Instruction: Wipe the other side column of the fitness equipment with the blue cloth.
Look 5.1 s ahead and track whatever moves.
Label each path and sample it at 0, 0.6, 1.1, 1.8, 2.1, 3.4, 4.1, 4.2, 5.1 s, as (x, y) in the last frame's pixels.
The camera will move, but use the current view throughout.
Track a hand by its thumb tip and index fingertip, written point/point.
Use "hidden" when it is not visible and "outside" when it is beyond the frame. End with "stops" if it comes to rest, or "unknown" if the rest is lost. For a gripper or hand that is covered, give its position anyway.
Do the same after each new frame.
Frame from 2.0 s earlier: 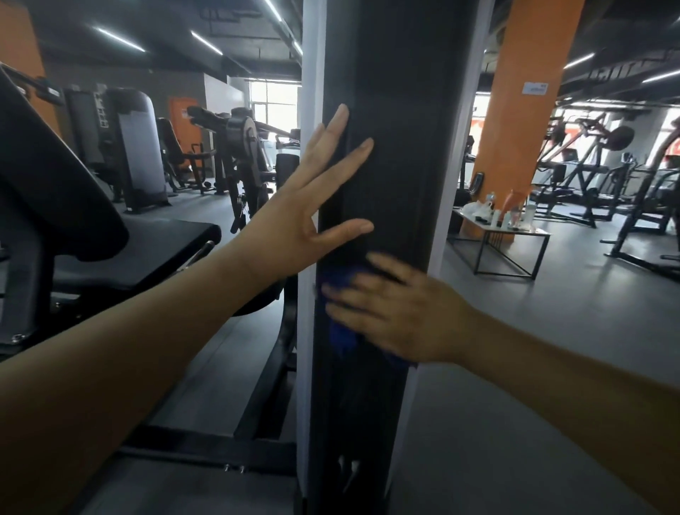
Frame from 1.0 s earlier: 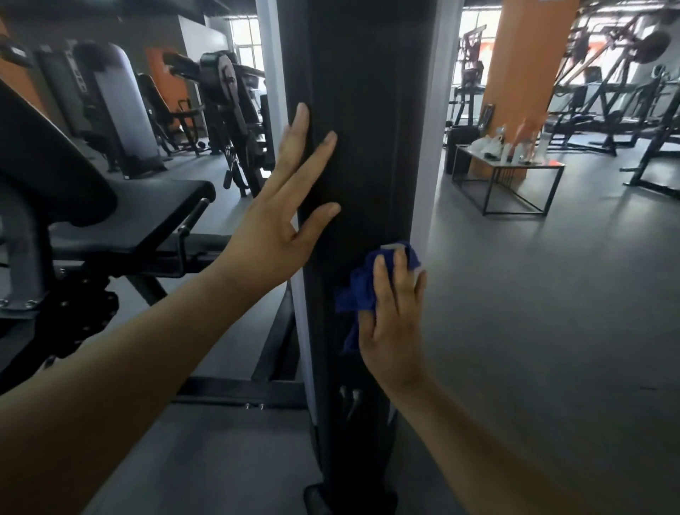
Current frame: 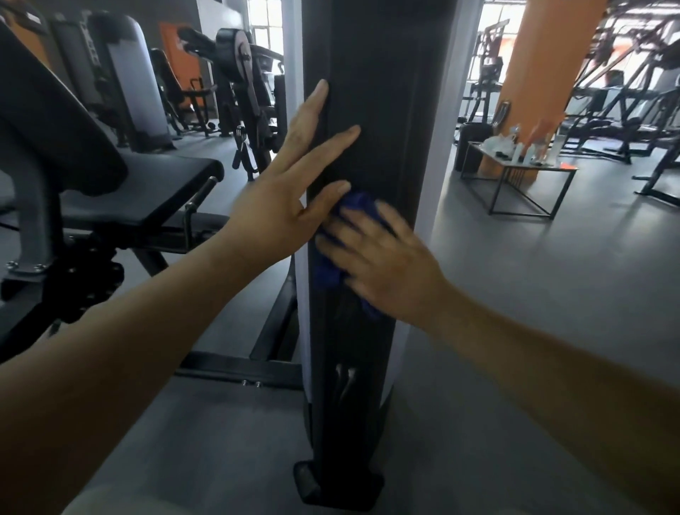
blue cloth: (348, 246) (341, 286) (325, 287) (320, 320) (320, 356) (314, 392) (319, 420) (320, 430) (332, 454)
left hand: (343, 180)/(350, 134) (346, 204)/(344, 145) (349, 213)/(341, 155) (348, 248)/(339, 190) (347, 275)/(341, 218) (349, 310)/(342, 253) (342, 333)/(337, 281) (345, 337)/(337, 281) (357, 335)/(327, 281)
right hand: (350, 259)/(328, 229) (354, 280)/(324, 263) (340, 287)/(315, 263) (349, 317)/(317, 294) (347, 357)/(313, 347) (335, 405)/(311, 385) (358, 443)/(322, 432) (364, 447)/(325, 440) (369, 467)/(335, 462)

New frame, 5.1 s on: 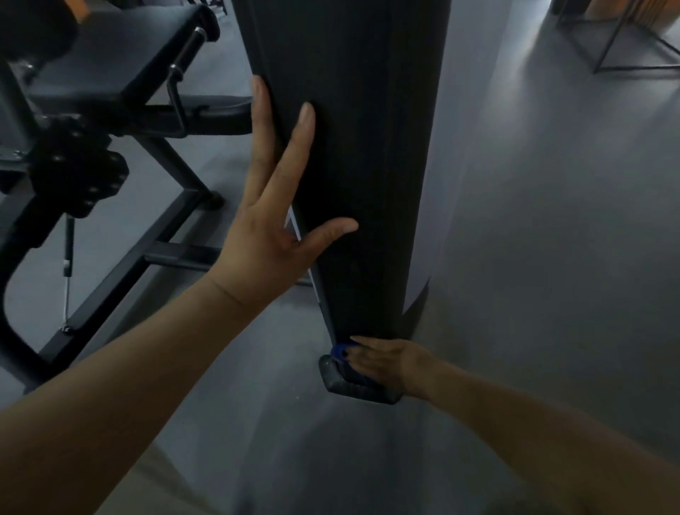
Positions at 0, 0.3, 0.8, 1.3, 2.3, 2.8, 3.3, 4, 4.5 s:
blue cloth: (345, 356) (346, 361) (352, 378) (326, 372) (332, 410) (362, 413) (398, 414) (392, 395) (371, 392)
left hand: (348, 211)/(289, 116) (363, 216)/(286, 124) unknown
right hand: (387, 370)/(348, 363) (384, 368)/(354, 357) (382, 389)/(371, 374) (331, 391)/(324, 363) (337, 416)/(330, 392) (376, 422)/(363, 402) (409, 418)/(392, 401) (380, 410)/(401, 368) (375, 388)/(362, 359)

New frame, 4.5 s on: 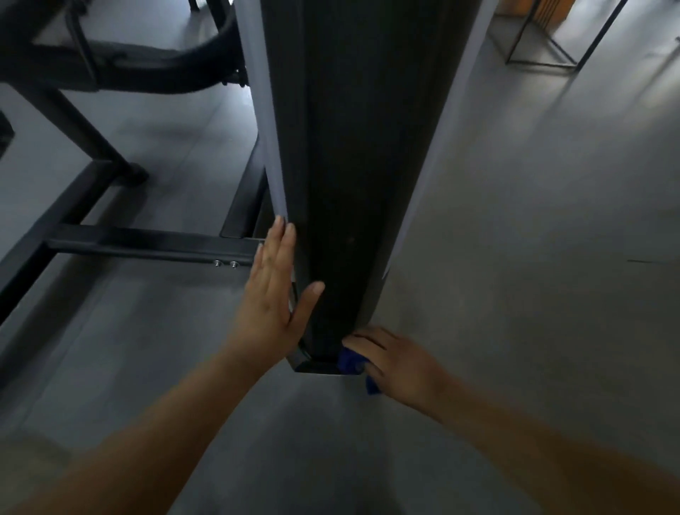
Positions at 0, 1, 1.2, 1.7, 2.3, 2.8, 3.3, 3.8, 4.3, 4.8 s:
blue cloth: (358, 363) (337, 225) (342, 251) (337, 250) (330, 275) (319, 270) (340, 312) (320, 330) (296, 322) (299, 304)
left hand: (318, 284)/(287, 226) (301, 137)/(290, 33) (308, 141)/(291, 37) (313, 147)/(291, 50) (315, 157)/(289, 43) (320, 167)/(294, 56) (311, 183)/(290, 95) (309, 183)/(285, 99) (309, 185)/(288, 111) (309, 184)/(291, 106)
right hand: (362, 359)/(346, 333) (375, 203)/(328, 183) (375, 221)/(323, 214) (370, 229)/(325, 213) (354, 256)/(310, 240) (354, 250)/(310, 233) (366, 283)/(325, 285) (336, 326)/(304, 307) (308, 324)/(283, 299) (320, 299)/(289, 276)

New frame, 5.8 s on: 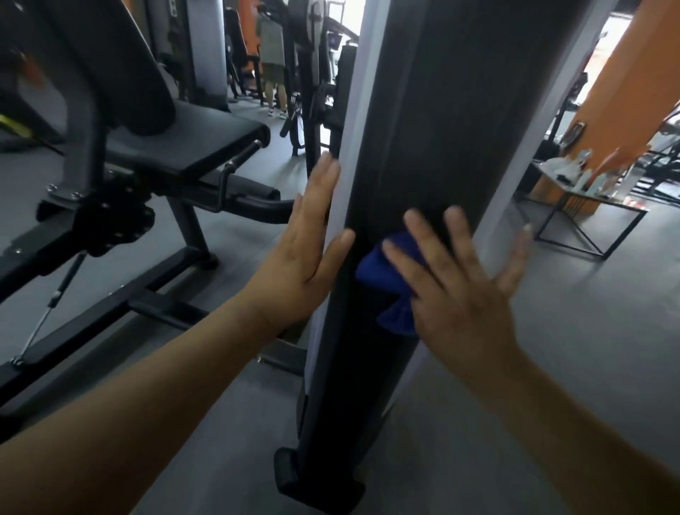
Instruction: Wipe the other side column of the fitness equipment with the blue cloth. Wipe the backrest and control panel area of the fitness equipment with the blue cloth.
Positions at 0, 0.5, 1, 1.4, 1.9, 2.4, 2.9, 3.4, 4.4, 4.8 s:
blue cloth: (395, 278) (400, 234) (403, 219) (384, 258) (326, 378) (309, 342) (298, 396) (296, 402) outside hidden
left hand: (346, 234)/(332, 166) (360, 185)/(364, 121) (366, 172)/(378, 97) (374, 202)/(373, 126) (363, 229)/(364, 156) (336, 273)/(346, 213) (327, 294)/(337, 246) (315, 293)/(325, 251) outside unknown
right hand: (416, 277)/(402, 237) (376, 264)/(389, 197) (421, 223)/(394, 188) (400, 264)/(378, 231) (352, 373)/(322, 357) (337, 352)/(316, 323) (312, 396)/(308, 368) (306, 410)/(305, 377) outside unknown

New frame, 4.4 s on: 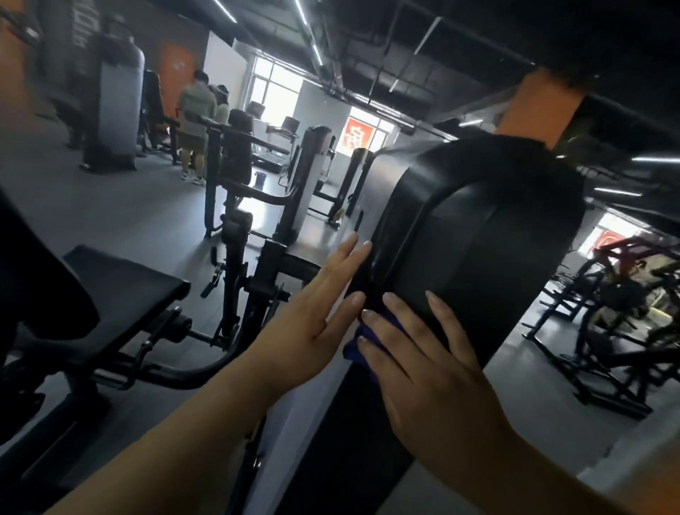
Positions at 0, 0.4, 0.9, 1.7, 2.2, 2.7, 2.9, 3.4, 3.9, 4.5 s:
blue cloth: (369, 342) (428, 240) (400, 223) (387, 221) (349, 280) (375, 225) (372, 242) (420, 169) (479, 133) (459, 136)
left hand: (358, 298)/(365, 246) (415, 201)/(430, 156) (406, 192)/(433, 157) (404, 179)/(436, 153) (408, 178)/(443, 156) (387, 182)/(410, 151) (386, 184)/(409, 161) (388, 183)/(412, 164) (404, 173)/(430, 162) (404, 155)/(430, 156)
right hand: (386, 361)/(371, 335) (454, 245)/(431, 228) (418, 238)/(416, 213) (400, 228)/(399, 201) (366, 285)/(364, 265) (382, 228)/(389, 214) (372, 246)/(381, 235) (421, 167)/(451, 156) (476, 131)/(506, 124) (440, 135)/(482, 134)

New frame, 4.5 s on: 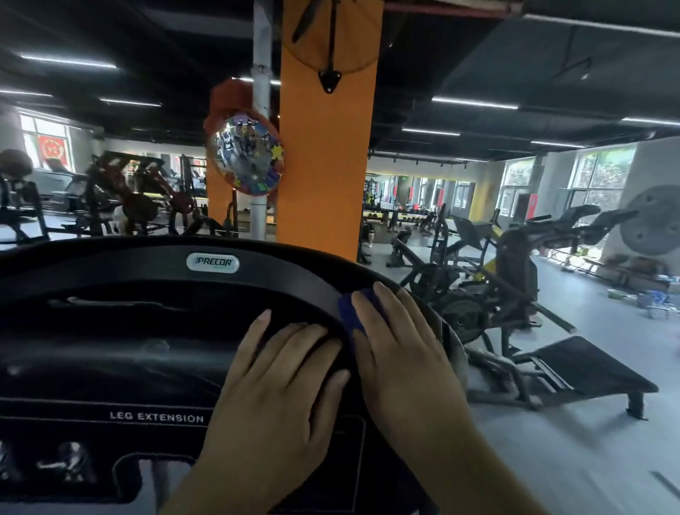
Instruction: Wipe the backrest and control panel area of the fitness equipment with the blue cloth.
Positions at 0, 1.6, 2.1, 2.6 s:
blue cloth: (357, 311) (259, 254) (235, 255) (197, 252)
left hand: (334, 373)/(331, 342) (260, 317)/(248, 305) unknown
right hand: (361, 329)/(361, 294) (267, 259)/(255, 229) (242, 262)/(226, 233) (197, 252)/(172, 230)

